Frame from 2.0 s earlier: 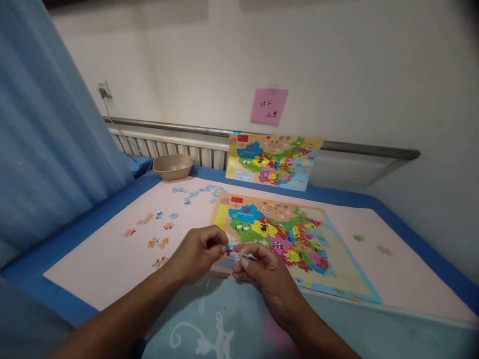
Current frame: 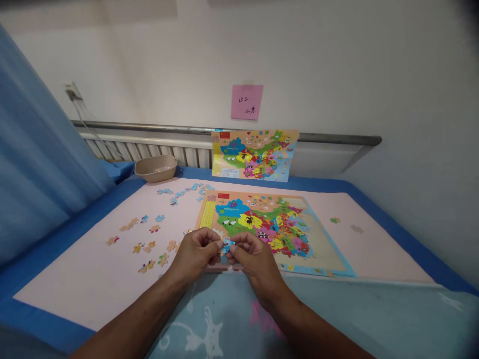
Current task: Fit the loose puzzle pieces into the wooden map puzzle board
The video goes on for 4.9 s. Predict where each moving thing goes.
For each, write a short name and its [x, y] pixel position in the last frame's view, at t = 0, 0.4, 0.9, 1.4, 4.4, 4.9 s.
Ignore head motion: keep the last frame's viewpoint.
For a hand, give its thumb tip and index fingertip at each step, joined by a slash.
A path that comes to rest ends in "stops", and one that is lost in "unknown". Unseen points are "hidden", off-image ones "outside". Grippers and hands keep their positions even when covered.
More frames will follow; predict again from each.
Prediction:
orange and blue puzzle piece: [228, 245] [228, 246] [228, 245] [228, 243] [324, 189] [324, 189]
blue and red puzzle piece: [225, 250] [225, 251] [226, 251] [232, 244] [329, 191] [329, 191]
right hand: [230, 245]/[231, 240] [230, 245]/[232, 240] [229, 245]/[231, 239] [230, 249]/[229, 234] [329, 190]/[333, 190] [328, 190]/[332, 191]

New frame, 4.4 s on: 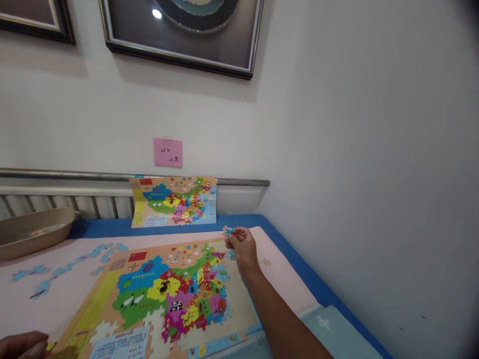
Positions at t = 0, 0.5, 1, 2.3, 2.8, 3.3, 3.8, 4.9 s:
orange and blue puzzle piece: [226, 231] [227, 231] [203, 244] hidden [170, 267] [173, 266] [165, 271] outside
blue and red puzzle piece: [231, 232] [231, 232] [208, 244] [182, 263] [178, 265] [181, 265] [170, 269] [24, 312]
right hand: [228, 232]/[235, 231] [228, 232]/[234, 231] [204, 246]/[212, 241] [180, 266]/[186, 259] [181, 264]/[186, 259] [182, 264]/[187, 260] [162, 277]/[178, 264] [32, 295]/[29, 300]

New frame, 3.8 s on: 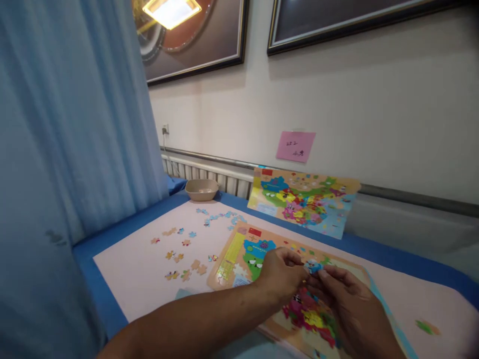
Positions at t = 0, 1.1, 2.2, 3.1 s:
orange and blue puzzle piece: [308, 266] [175, 216] [193, 231] [216, 249]
blue and red puzzle piece: [316, 268] [205, 233] hidden [210, 233]
multicolored puzzle piece with dark marks: [213, 258] [213, 258] [201, 233] [223, 252]
left hand: [309, 273]/[302, 264] [177, 215]/[176, 221] [194, 232]/[197, 235] [218, 247]/[216, 250]
right hand: [314, 272]/[323, 269] [210, 227]/[210, 229] [194, 232]/[204, 233] [222, 245]/[230, 248]

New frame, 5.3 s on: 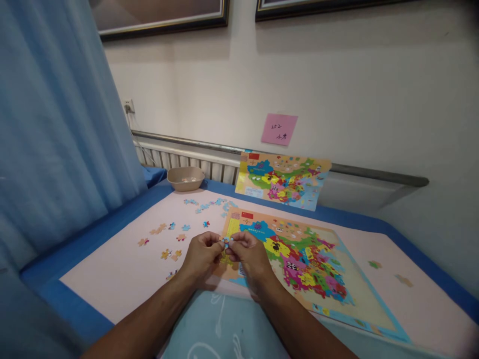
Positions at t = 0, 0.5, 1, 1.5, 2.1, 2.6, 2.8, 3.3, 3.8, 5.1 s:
orange and blue puzzle piece: [223, 242] [222, 244] [216, 251] [194, 231] [188, 225] [196, 228] [197, 230] [198, 227] [161, 214] [163, 217]
blue and red puzzle piece: [207, 224] [207, 224] [207, 224] [207, 224] [201, 223] [203, 236] [204, 236] [204, 237] [207, 234] [194, 238]
multicolored puzzle piece with dark marks: [228, 243] [227, 246] [222, 256] [212, 247] stops
left hand: [226, 244]/[222, 244] [225, 246]/[221, 244] [218, 253]/[217, 247] [198, 230]/[195, 226] [189, 224]/[187, 220] [198, 228]/[194, 223] [200, 228]/[196, 224] [201, 228]/[196, 225] [166, 213]/[160, 212] [165, 217]/[163, 214]
right hand: [226, 239]/[232, 239] [227, 240]/[231, 243] [222, 248]/[225, 250] [215, 221]/[211, 224] [206, 225]/[204, 222] [201, 238]/[207, 236] [201, 240]/[208, 239] [201, 238]/[207, 239] [207, 236]/[210, 236] [198, 235]/[195, 237]

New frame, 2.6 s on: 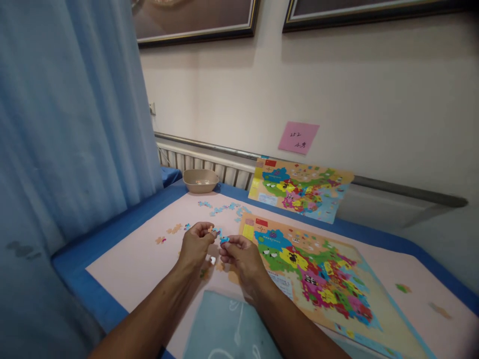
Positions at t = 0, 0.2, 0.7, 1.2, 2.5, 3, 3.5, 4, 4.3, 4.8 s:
orange and blue puzzle piece: [216, 231] [217, 234] [218, 231] [183, 214] [184, 218] [171, 215] [172, 215] [179, 217] stops
blue and red puzzle piece: [224, 240] [225, 241] [225, 241] [227, 239] [209, 241] [210, 240] [213, 236] stops
left hand: [218, 231]/[213, 226] [221, 232]/[216, 228] [222, 232]/[215, 228] [188, 214]/[181, 212] [186, 218]/[183, 215] [174, 212]/[168, 212] [175, 213]/[170, 212] [181, 215]/[176, 213] stops
right hand: [222, 242]/[227, 240] [222, 244]/[228, 243] [222, 242]/[226, 244] [227, 241]/[229, 240] [214, 239]/[211, 240] [216, 238]/[213, 240] [219, 236]/[217, 238] [216, 228]/[213, 231] [203, 229]/[203, 227] [220, 226]/[218, 228]

